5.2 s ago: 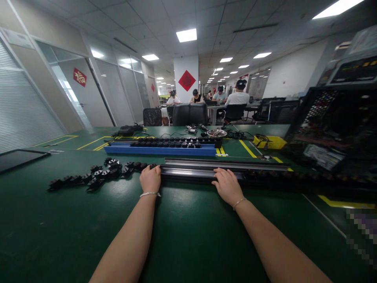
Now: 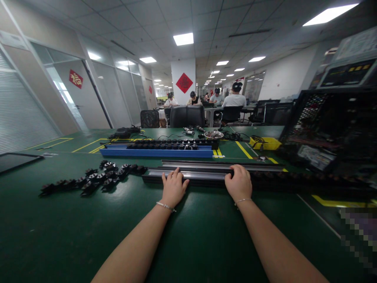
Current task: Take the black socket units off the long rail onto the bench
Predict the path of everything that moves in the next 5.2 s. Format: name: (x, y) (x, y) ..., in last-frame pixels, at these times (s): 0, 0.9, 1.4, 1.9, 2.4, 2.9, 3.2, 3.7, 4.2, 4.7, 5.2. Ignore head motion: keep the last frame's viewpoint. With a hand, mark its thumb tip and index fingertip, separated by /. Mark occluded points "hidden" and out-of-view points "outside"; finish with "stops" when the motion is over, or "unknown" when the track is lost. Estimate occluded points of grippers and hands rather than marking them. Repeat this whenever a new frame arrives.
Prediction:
black socket unit: (233, 173) (229, 173) (226, 173) (221, 173) (217, 174) (212, 174) (210, 174) (206, 174) (201, 174) (197, 174) (197, 173)
left hand: (187, 181)/(184, 178) (187, 180)/(184, 178) (187, 180)/(184, 178) (187, 180)/(184, 178) (187, 180)/(184, 178) (188, 181)/(185, 178) (190, 182)/(188, 177) (193, 186)/(194, 177) (195, 189)/(199, 178) (197, 189)/(203, 176) (198, 189)/(203, 175)
right hand: (231, 173)/(230, 168) (226, 174)/(230, 170) (223, 174)/(226, 169) (220, 175)/(221, 170) (218, 177)/(218, 172) (216, 179)/(216, 177) (215, 180)/(216, 182) (213, 181)/(209, 178) (209, 184)/(205, 177) (208, 186)/(201, 175) (208, 185)/(202, 174)

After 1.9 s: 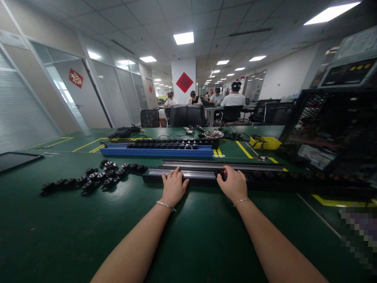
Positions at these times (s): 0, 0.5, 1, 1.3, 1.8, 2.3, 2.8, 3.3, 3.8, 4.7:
black socket unit: (221, 173) (217, 173) (212, 173) (210, 173) (206, 174) (201, 173) (197, 173) (197, 173) (194, 172) (188, 172)
left hand: (187, 180)/(184, 177) (187, 180)/(184, 177) (189, 180)/(185, 177) (190, 181)/(188, 177) (193, 185)/(194, 177) (195, 188)/(199, 178) (197, 189)/(203, 176) (198, 188)/(203, 174) (197, 188)/(200, 174) (194, 185)/(194, 173)
right hand: (220, 175)/(222, 169) (218, 177)/(218, 171) (216, 178)/(217, 176) (215, 179)/(216, 181) (213, 181)/(210, 177) (209, 184)/(205, 176) (208, 186)/(201, 175) (208, 185)/(203, 174) (209, 184)/(205, 177) (209, 183)/(206, 179)

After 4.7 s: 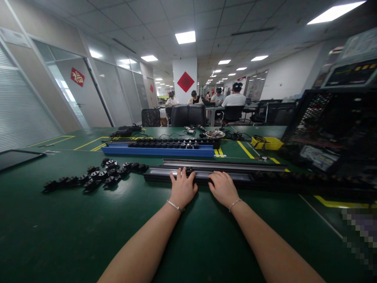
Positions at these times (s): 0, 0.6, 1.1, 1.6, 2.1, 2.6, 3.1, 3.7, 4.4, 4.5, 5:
black socket unit: (189, 171) (187, 171) (184, 171) (182, 171) (178, 171) (175, 171) (169, 170) (158, 169) (154, 168) (153, 168) (150, 168)
left hand: (195, 184)/(195, 173) (195, 181)/(194, 172) (192, 178)/(190, 172) (189, 176)/(188, 172) (185, 175)/(185, 172) (181, 174)/(182, 171) (174, 173)/(175, 171) (162, 170)/(164, 170) (157, 169)/(158, 169) (156, 169)/(158, 169) (154, 168)/(156, 169)

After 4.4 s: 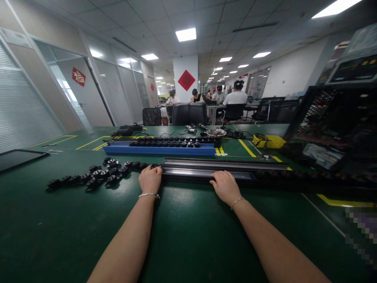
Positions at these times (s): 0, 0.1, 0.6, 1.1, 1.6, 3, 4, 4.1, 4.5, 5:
black socket unit: (154, 167) (154, 167) (151, 167) (149, 166) (146, 166) (130, 166) (125, 174) stops
left hand: (158, 168)/(159, 168) (157, 168)/(159, 168) (155, 167)/(157, 168) (153, 167)/(155, 170) (151, 167)/(154, 170) (136, 168)/(137, 166) (188, 182)/(188, 171) (189, 181)/(188, 172) (192, 180)/(190, 173) (199, 178)/(192, 171)
right hand: (212, 181)/(211, 180) (212, 181)/(211, 180) (211, 181)/(211, 180) (211, 181)/(212, 180) (212, 181)/(212, 180) (214, 177)/(213, 178) (244, 172)/(243, 167) (244, 173)/(243, 167) (246, 172)/(246, 165) (249, 173)/(248, 166)

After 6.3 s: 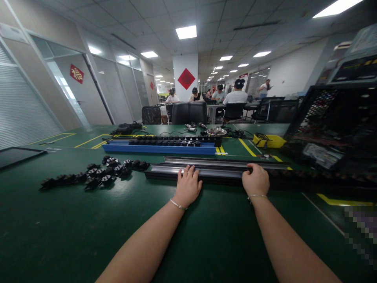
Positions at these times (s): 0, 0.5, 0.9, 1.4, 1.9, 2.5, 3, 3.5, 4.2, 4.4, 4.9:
black socket unit: (250, 171) (249, 170) (248, 170) (248, 170) (245, 171) (241, 171) (238, 171) (236, 171) (232, 172) (230, 172) (225, 171)
right hand: (248, 172)/(246, 166) (247, 172)/(245, 166) (246, 172)/(243, 166) (244, 169)/(251, 168) (240, 171)/(247, 168) (236, 171)/(241, 169) (233, 170)/(239, 169) (229, 170)/(235, 169) (226, 170)/(231, 169) (224, 171)/(229, 170) (222, 172)/(225, 169)

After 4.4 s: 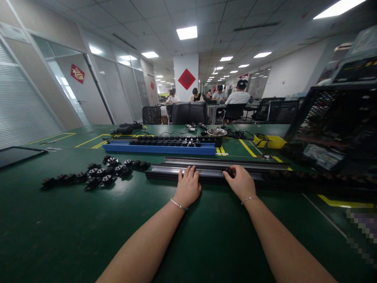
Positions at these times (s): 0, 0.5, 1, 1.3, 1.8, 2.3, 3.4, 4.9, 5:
black socket unit: (230, 172) (226, 171) (223, 171) (220, 171) (217, 171) (215, 171) (206, 171) (200, 172) (199, 172)
left hand: (199, 183)/(200, 173) (199, 183)/(200, 173) (199, 183)/(200, 172) (199, 183)/(200, 172) (200, 183)/(201, 172) (201, 184)/(205, 173) (202, 186)/(211, 175) (202, 185)/(206, 171) (202, 185)/(205, 171)
right hand: (225, 172)/(229, 170) (223, 173)/(225, 170) (222, 174)/(223, 170) (221, 174)/(221, 170) (220, 174)/(219, 171) (220, 175)/(218, 172) (217, 178)/(212, 170) (215, 180)/(212, 175) (215, 180)/(211, 177)

